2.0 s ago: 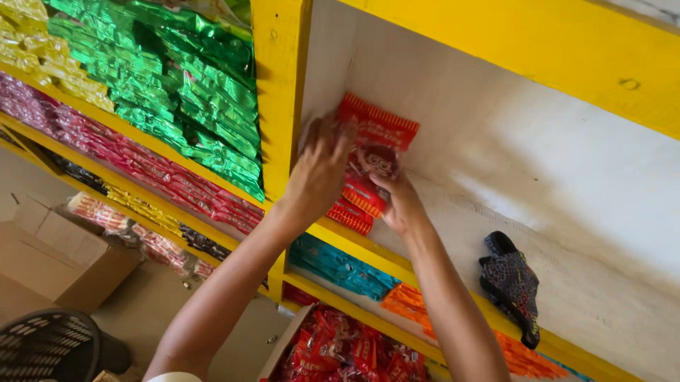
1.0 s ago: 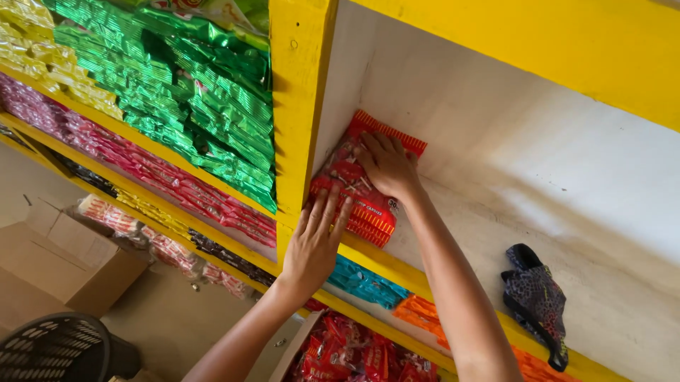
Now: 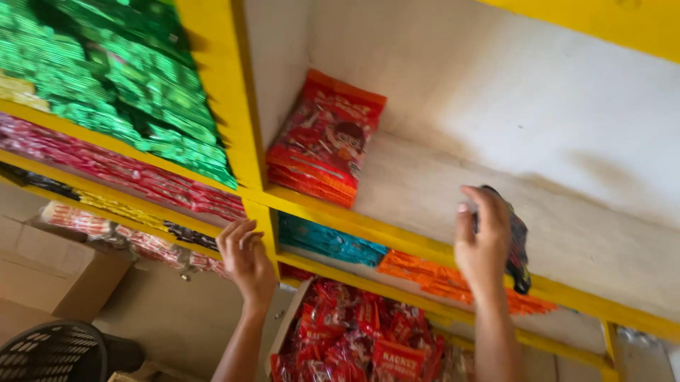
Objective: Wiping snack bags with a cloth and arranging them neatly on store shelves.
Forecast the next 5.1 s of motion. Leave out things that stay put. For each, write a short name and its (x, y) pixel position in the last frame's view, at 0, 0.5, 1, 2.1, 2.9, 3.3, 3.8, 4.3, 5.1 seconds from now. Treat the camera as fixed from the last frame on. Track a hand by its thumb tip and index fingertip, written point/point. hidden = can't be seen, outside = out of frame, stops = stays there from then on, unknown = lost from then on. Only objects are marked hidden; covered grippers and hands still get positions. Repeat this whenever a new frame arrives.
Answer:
dark patterned cloth: (510, 238) (501, 223) (510, 227) (451, 303) outside outside (415, 352) (351, 347) (357, 346)
red lollipop bag: hidden (339, 364) (329, 366) (340, 346) (363, 359) (362, 359) (367, 342) (357, 325) (360, 321)
left hand: (256, 236)/(254, 222) (318, 340)/(325, 328) (323, 371)/(324, 365) (328, 351)/(327, 361) (329, 342)/(334, 341) (331, 368)/(343, 361) (335, 334)/(361, 340) (333, 331)/(358, 335) (332, 321)/(365, 331)
right hand: (464, 204)/(466, 188) (489, 231)/(517, 207) (521, 240)/(524, 224) (482, 316)/(469, 298) (389, 369)/(384, 352) (398, 359)/(389, 338) (440, 331)/(430, 323) (345, 349)/(352, 332) (353, 349)/(359, 334)

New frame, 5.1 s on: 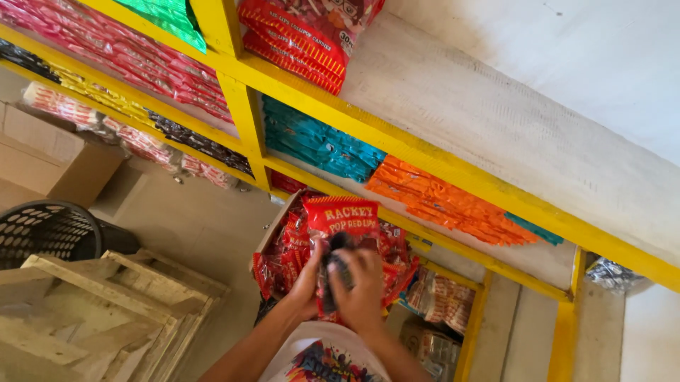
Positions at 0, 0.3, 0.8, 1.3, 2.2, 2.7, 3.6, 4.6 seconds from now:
dark patterned cloth: (337, 265) (359, 230) (373, 235) (378, 235) (403, 266) (358, 265) (356, 239) (364, 236)
red lollipop bag: (343, 244) (341, 262) (344, 260) (336, 254) (359, 276) (343, 259) (341, 267) (344, 273)
left hand: (314, 242)/(347, 255) (321, 246)/(356, 256) (320, 253)/(350, 254) (307, 244)/(346, 250) (320, 235)/(347, 246) (323, 238)/(363, 246) (321, 244)/(357, 244) (323, 250)/(350, 253)
right hand: (333, 267)/(340, 254) (355, 224)/(362, 216) (371, 229)/(379, 220) (376, 233)/(384, 225) (390, 255)/(395, 234) (373, 262)/(375, 246) (361, 217)/(370, 203) (364, 209)/(368, 203)

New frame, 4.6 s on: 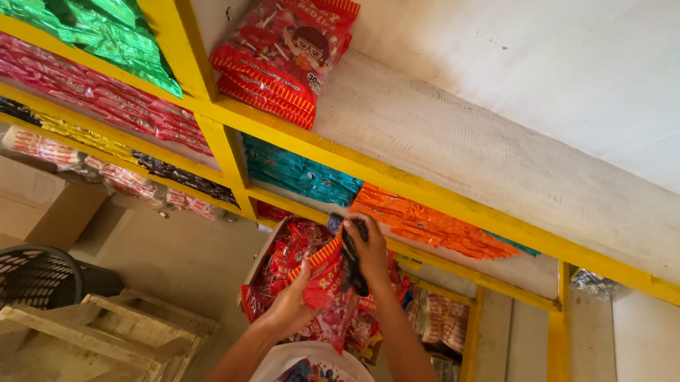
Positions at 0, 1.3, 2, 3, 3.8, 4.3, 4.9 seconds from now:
dark patterned cloth: (350, 250) (319, 264) (371, 252) (379, 266) (370, 248) (368, 260) (365, 262)
red lollipop bag: (331, 289) (306, 251) (317, 251) (311, 247) (320, 269) (322, 272) (325, 272)
left hand: (310, 267)/(337, 268) (299, 259)/(328, 260) (297, 250)/(335, 248) (313, 288)/(331, 266) (314, 272)/(342, 271) (311, 272)/(341, 274) (316, 275)/(342, 280)
right hand: (348, 224)/(352, 218) (307, 272)/(320, 257) (366, 236)/(377, 228) (386, 249)/(373, 244) (371, 248)/(378, 240) (366, 261)/(373, 252) (361, 268)/(369, 264)

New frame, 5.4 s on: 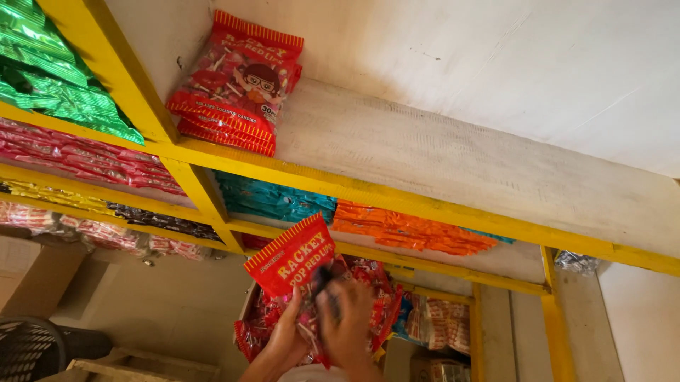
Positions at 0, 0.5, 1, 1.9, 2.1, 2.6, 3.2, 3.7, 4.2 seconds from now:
dark patterned cloth: (324, 289) (313, 295) (366, 287) (315, 305) (316, 292) (343, 294) (338, 265) (305, 293) (301, 294)
red lollipop bag: (302, 281) (301, 283) (313, 293) (307, 263) (321, 272) (303, 286) (320, 311) (314, 302) (316, 279)
left hand: (294, 289)/(327, 290) (294, 291)/(322, 290) (288, 283)/(319, 292) (290, 269)/(321, 279) (304, 295)/(332, 296) (254, 279)/(301, 269) (291, 298)/(331, 301) (289, 298)/(325, 304) (277, 290)/(314, 289)
right hand: (324, 295)/(331, 287) (312, 303)/(317, 294) (368, 269)/(372, 258) (310, 324)/(317, 296) (311, 301)/(319, 282) (343, 292)/(347, 282) (338, 270)/(342, 259) (311, 292)/(309, 279) (305, 298)/(300, 282)

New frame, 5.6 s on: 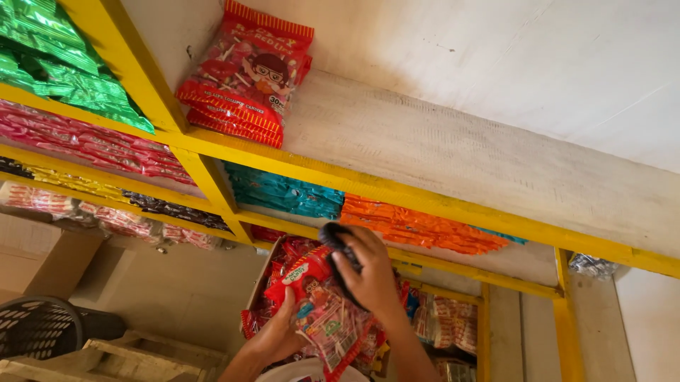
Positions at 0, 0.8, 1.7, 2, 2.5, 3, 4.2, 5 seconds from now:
dark patterned cloth: (340, 253) (387, 245) (383, 274) (366, 294) (348, 313) (373, 296) (351, 287) (383, 287)
red lollipop bag: (324, 310) (324, 277) (313, 267) (309, 262) (296, 256) (321, 273) (331, 294) (337, 313)
left hand: (286, 286)/(318, 298) (322, 299)/(320, 278) (329, 303)/(324, 280) (326, 295)/(318, 283) (320, 291)/(316, 278) (339, 313)/(333, 290) (330, 314)/(314, 301) (328, 346)/(337, 321)
right hand: (336, 254)/(338, 236) (382, 238)/(381, 240) (379, 264)/(405, 269) (364, 284)/(389, 297) (355, 312)/(369, 306) (374, 284)/(389, 284) (353, 292)/(359, 275) (384, 276)/(386, 271)

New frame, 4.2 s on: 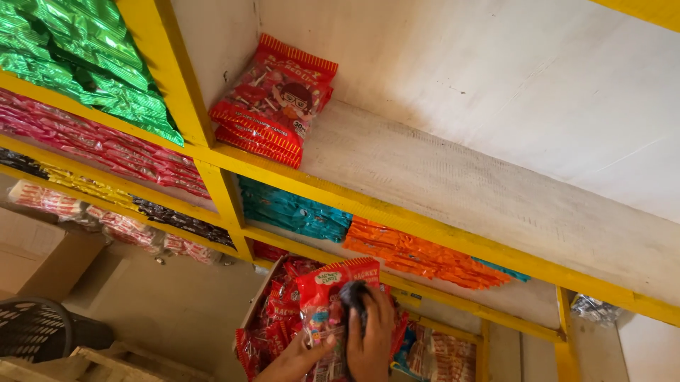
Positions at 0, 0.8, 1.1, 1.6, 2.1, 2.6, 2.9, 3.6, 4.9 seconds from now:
dark patterned cloth: (354, 302) (384, 307) (380, 320) (389, 315) (354, 321) (338, 318) (409, 305) (287, 317) (362, 284)
red lollipop bag: (331, 310) (337, 329) (330, 329) (354, 304) (334, 297) (319, 301) (331, 322) (317, 300) hidden
left hand: (329, 330)/(314, 316) (328, 360)/(337, 337) (318, 341)/(317, 315) (320, 331)/(322, 308) (353, 356)/(330, 304) (334, 372)/(335, 343) (289, 310)/(325, 322) (293, 315)/(315, 312) unknown
right hand: (356, 308)/(363, 292) (385, 295)/(388, 291) (380, 300)/(403, 314) (381, 306)/(390, 303) (337, 316)/(348, 306) (335, 316)/(343, 300) (436, 286)/(429, 277) (288, 326)/(293, 310) (364, 280)/(369, 273)

